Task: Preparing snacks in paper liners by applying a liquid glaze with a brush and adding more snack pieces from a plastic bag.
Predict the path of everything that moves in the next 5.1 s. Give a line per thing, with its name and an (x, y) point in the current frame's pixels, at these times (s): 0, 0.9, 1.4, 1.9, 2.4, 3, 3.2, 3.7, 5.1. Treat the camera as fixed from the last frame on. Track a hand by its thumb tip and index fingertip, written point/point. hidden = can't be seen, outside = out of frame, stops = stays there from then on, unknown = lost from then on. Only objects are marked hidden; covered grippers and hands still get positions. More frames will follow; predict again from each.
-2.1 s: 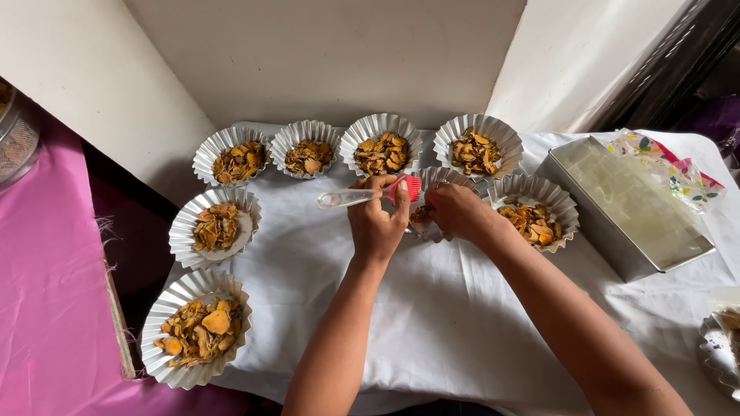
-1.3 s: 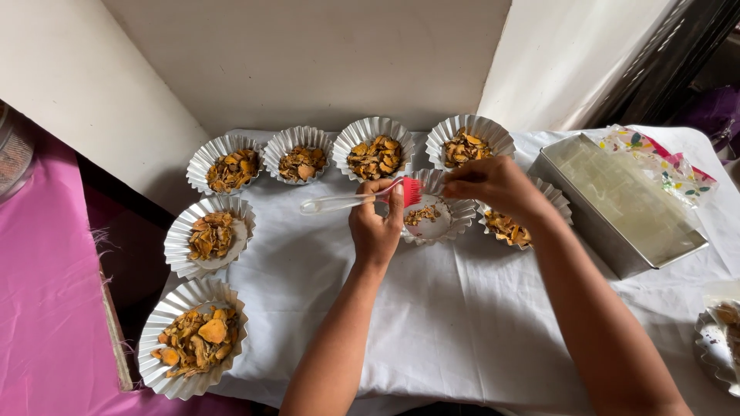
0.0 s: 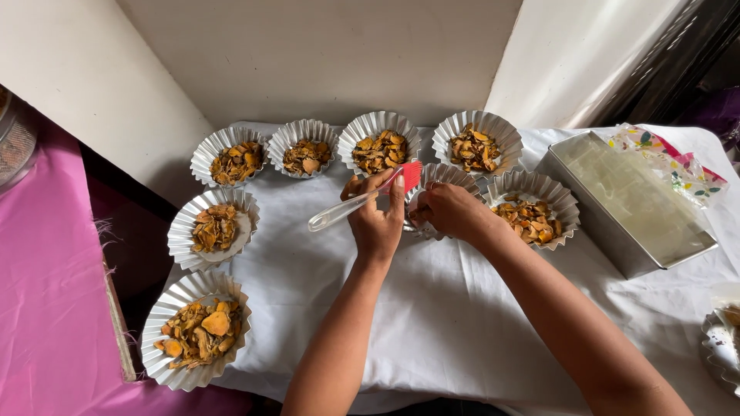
red silicone brush with clear handle: (370, 196) (390, 197) (403, 201) (384, 195) (385, 196) (384, 196) (380, 196) (376, 193) (412, 202)
left hand: (402, 178)/(392, 171) (416, 187)/(410, 183) (429, 194)/(424, 188) (409, 182)/(401, 174) (412, 183)/(404, 176) (414, 181)/(406, 176) (417, 185)/(409, 179) (406, 185)/(402, 179) (445, 201)/(436, 198)
right hand: (423, 218)/(421, 213) (493, 189)/(494, 185) (504, 186)/(509, 189) (432, 219)/(441, 209) (446, 226)/(441, 224) (436, 217)/(437, 213) (444, 184)/(443, 180) (531, 198)/(529, 201) (469, 183)/(459, 183)

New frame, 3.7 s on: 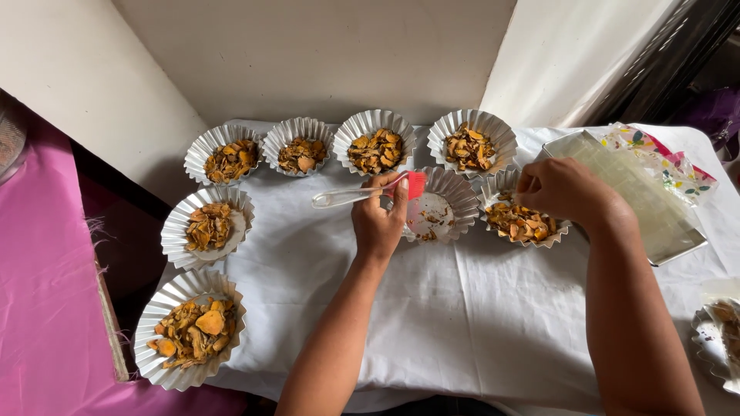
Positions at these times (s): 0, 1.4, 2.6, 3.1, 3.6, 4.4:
red silicone brush with clear handle: (372, 193) (408, 202) (358, 192) (368, 192) (400, 196) (359, 188)
left hand: (403, 184)/(399, 179) (442, 201)/(433, 198) (390, 175)/(382, 169) (403, 180)/(396, 173) (427, 201)/(424, 200) (388, 178)/(384, 175)
right hand: (526, 198)/(524, 201) (465, 183)/(456, 183) (421, 214)/(425, 215) (445, 170)/(442, 168) (542, 193)/(544, 203) (411, 217)/(407, 217)

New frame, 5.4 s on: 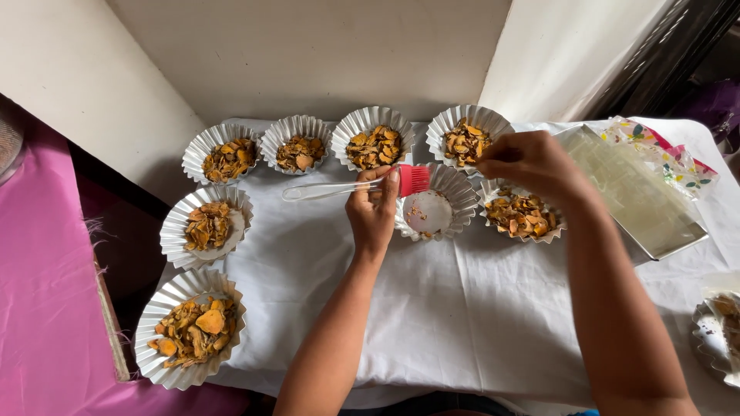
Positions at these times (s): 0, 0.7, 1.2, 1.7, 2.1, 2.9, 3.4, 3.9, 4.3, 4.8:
red silicone brush with clear handle: (361, 186) (358, 186) (339, 189) (335, 191) (344, 190) (346, 188) (322, 194) (327, 69) (210, 177) (215, 183)
nearly empty fluted metal tin: (434, 203) (434, 203) (434, 203) (701, 171) outside (737, 234) stops
fluted metal tin of dried slices: (523, 208) (523, 208) (523, 208) (523, 208) (523, 208) (523, 208) (525, 202) (488, 239) (476, 236) (441, 219)
left hand: (395, 176)/(389, 172) (392, 174)/(387, 170) (371, 169)/(365, 166) (365, 171)/(361, 168) (374, 174)/(370, 171) (379, 172)/(375, 171) (343, 172)/(343, 158) (323, 117)/(332, 103) (225, 192)/(194, 177) (214, 187)/(197, 180)
right hand: (481, 171)/(482, 166) (485, 205)/(479, 172) (431, 243)/(433, 238) (690, 231)/(686, 227) outside (697, 227)/(702, 214) (552, 246)/(537, 239) (537, 284)/(495, 273) (502, 291)/(493, 262) (469, 261)/(463, 242)

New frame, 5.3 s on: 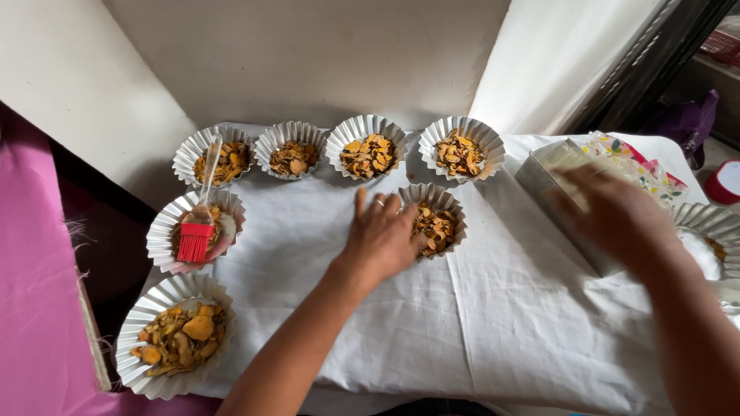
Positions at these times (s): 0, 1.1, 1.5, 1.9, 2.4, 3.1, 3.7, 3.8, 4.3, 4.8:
clear plastic bag: hidden (610, 192) (556, 187) (472, 197) (470, 197) (481, 195) (474, 201) (472, 202) (456, 207) (453, 207)
left hand: (428, 238)/(413, 207) (447, 247)/(441, 241) (455, 243)/(444, 218) (462, 189)/(456, 167) (478, 214)/(464, 189) (453, 228)/(435, 202) (438, 219)/(434, 213) (438, 208)/(435, 205) (446, 192)/(441, 185) (450, 190)/(438, 184)
right hand: (550, 194)/(554, 174) (633, 177)/(634, 178) (607, 175)/(589, 172) (458, 228)/(489, 148) (459, 219)/(484, 156) (465, 217)/(484, 156) (463, 225)/(472, 166) (464, 224)/(473, 165) (454, 231)/(463, 170) (439, 235)/(460, 169)

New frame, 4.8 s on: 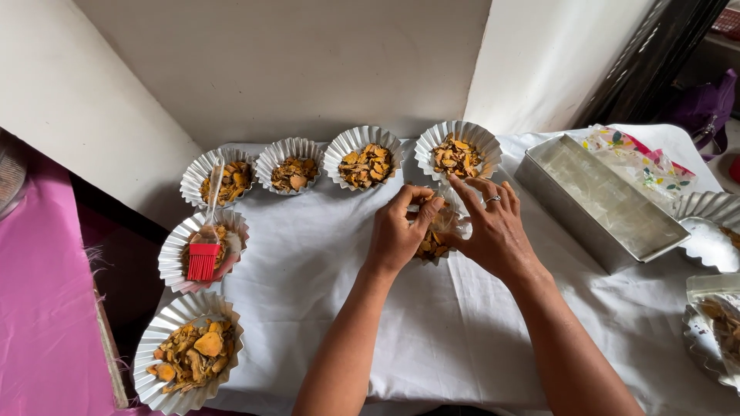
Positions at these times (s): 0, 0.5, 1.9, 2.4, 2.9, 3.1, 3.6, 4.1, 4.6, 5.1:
clear plastic bag: (449, 214) (451, 212) (473, 194) (460, 205) (458, 205) (456, 206) (449, 209) (457, 209) stops
left hand: (441, 198)/(430, 193) (437, 194)/(430, 187) (425, 206)/(424, 199) (438, 232)/(428, 217) (432, 210)/(428, 201) (433, 218)/(430, 210) (438, 201)/(429, 187) (446, 197)/(444, 191) (433, 199)/(437, 195) (446, 211)/(447, 202)
right hand: (436, 242)/(452, 176) (436, 240)/(452, 175) (458, 217)/(485, 157) (450, 232)/(468, 170) (454, 230)/(464, 170) (456, 229)/(463, 171) (451, 234)/(458, 174) (445, 237)/(459, 171) (447, 231)/(467, 167) (445, 231)/(465, 169)

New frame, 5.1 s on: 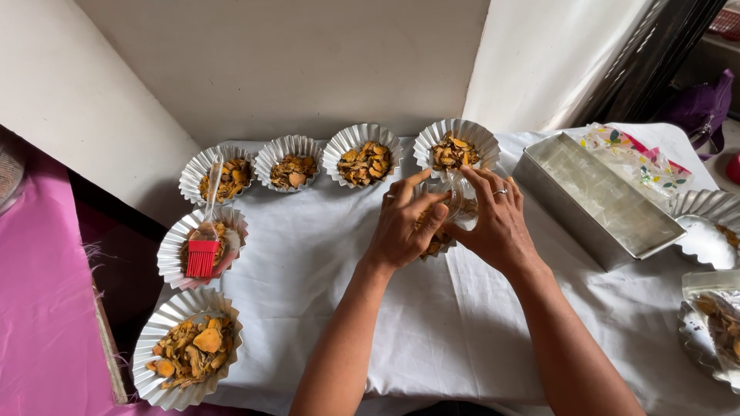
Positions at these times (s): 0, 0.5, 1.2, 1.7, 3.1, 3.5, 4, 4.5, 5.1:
clear plastic bag: (458, 202) (460, 200) (461, 200) (460, 200) (454, 206) (451, 209) (456, 207) (470, 194) (462, 199)
left hand: (444, 209)/(445, 200) (428, 218)/(424, 209) (430, 241)/(420, 226) (423, 207)/(421, 201) (435, 201)/(436, 187) (436, 198)/(426, 191) (456, 217)/(450, 196) (412, 237)/(406, 222) (418, 248)/(423, 238)
right hand: (443, 229)/(463, 167) (446, 227)/(471, 165) (444, 228)/(469, 165) (454, 227)/(467, 168) (440, 232)/(461, 170) (435, 239)/(453, 175) (442, 230)/(459, 172) (455, 218)/(484, 160) (445, 224)/(470, 165)

